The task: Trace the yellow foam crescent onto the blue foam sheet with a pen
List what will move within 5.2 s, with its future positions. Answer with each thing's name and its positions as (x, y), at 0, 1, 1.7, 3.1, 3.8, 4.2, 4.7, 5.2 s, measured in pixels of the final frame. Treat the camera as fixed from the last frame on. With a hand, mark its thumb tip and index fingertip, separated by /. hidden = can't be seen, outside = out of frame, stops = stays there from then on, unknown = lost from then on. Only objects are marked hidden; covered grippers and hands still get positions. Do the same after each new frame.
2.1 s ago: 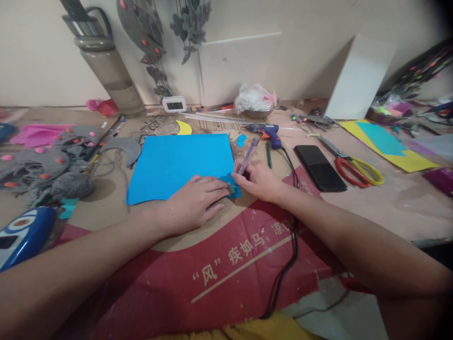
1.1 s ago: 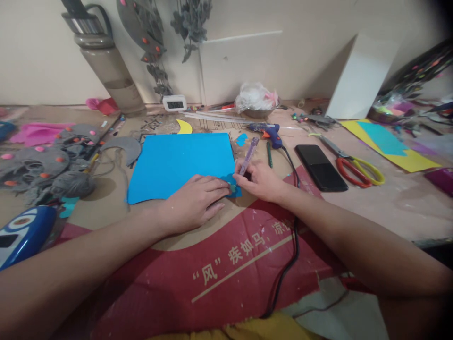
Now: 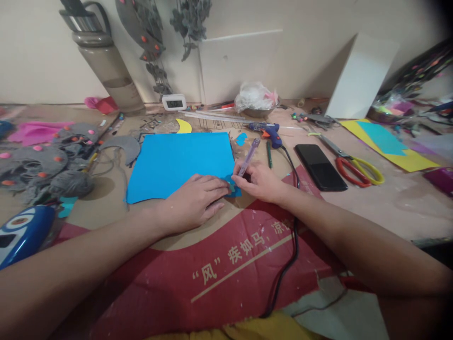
left hand: (226, 204)/(231, 196) (224, 204)/(231, 196) (225, 204)/(231, 196) (223, 205)/(228, 200) (222, 205)/(227, 201) (221, 205)/(227, 201) (215, 201)/(222, 199) (211, 201)/(227, 197)
right hand: (232, 178)/(238, 182) (232, 180)/(238, 184) (231, 181)/(237, 186) (228, 183)/(234, 188) stops

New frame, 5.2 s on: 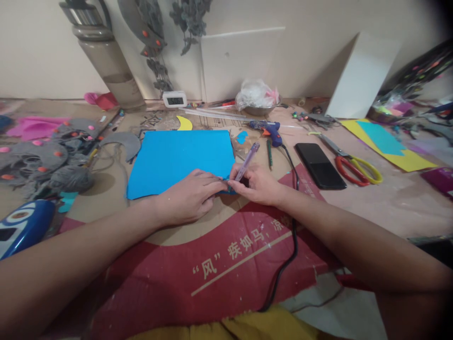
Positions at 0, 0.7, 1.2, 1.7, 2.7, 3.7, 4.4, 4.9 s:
purple pen: (244, 165) (244, 165) (244, 166) (255, 161) (254, 159) (249, 168) stops
left hand: (211, 197)/(227, 194) (211, 198)/(225, 197) (211, 199)/(224, 197) (212, 198)/(226, 198) (220, 191)/(226, 193) (210, 188)/(226, 194) stops
right hand: (228, 183)/(233, 188) (227, 184)/(232, 187) (227, 184)/(233, 188) (232, 168)/(232, 173) (230, 169)/(233, 175) (229, 185)/(233, 190) stops

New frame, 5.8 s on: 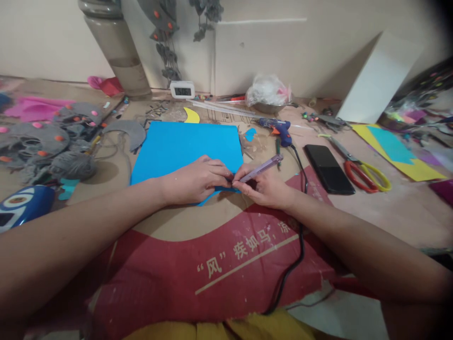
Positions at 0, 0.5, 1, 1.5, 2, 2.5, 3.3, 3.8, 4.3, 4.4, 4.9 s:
purple pen: (258, 170) (270, 164) (272, 157) (268, 158) (267, 156) (266, 156) stops
left hand: (220, 184)/(228, 193) (222, 184)/(232, 192) (223, 185)/(232, 191) (216, 186)/(233, 192) (234, 200)/(242, 193) (247, 218)/(238, 198) (242, 214)/(239, 194) stops
right hand: (234, 185)/(235, 186) (240, 176)/(242, 181) (245, 165)/(245, 173) (241, 169)/(242, 175) (242, 166)/(243, 176) stops

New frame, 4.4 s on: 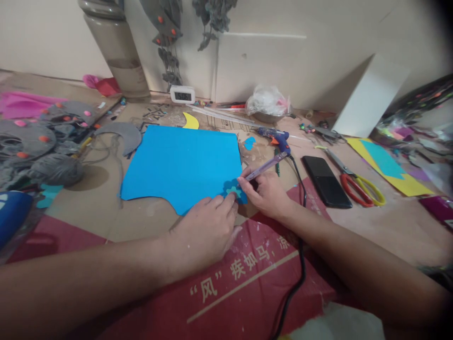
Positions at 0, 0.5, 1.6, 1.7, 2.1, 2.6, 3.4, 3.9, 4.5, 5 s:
right hand: (237, 177)/(239, 185) (238, 177)/(240, 185) (235, 178)/(238, 185) (235, 179)/(238, 185) (234, 179)/(237, 186) (234, 179)/(237, 186) (231, 181)/(234, 188) (231, 180)/(234, 188) (229, 181)/(232, 189) (228, 183)/(232, 190)

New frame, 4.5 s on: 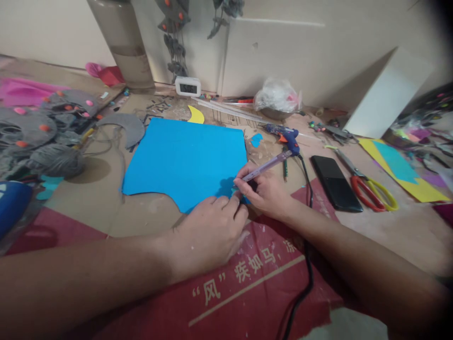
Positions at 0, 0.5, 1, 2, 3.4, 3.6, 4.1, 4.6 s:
purple pen: (263, 168) (263, 169) (262, 170) (257, 166) (286, 185) (285, 185) (286, 187) (269, 183)
left hand: (242, 230)/(242, 214) (242, 229)/(242, 214) (243, 229)/(243, 213) (242, 231)/(244, 210) (237, 183)/(242, 186) (237, 185)/(236, 185) (236, 191)/(233, 186) (233, 187)/(232, 185)
right hand: (235, 180)/(238, 187) (234, 182)/(237, 189) (235, 182)/(238, 189) (233, 182)/(237, 190) (255, 185)/(251, 188) (255, 185)/(252, 187) (255, 186)/(251, 187) (240, 190)/(238, 194)

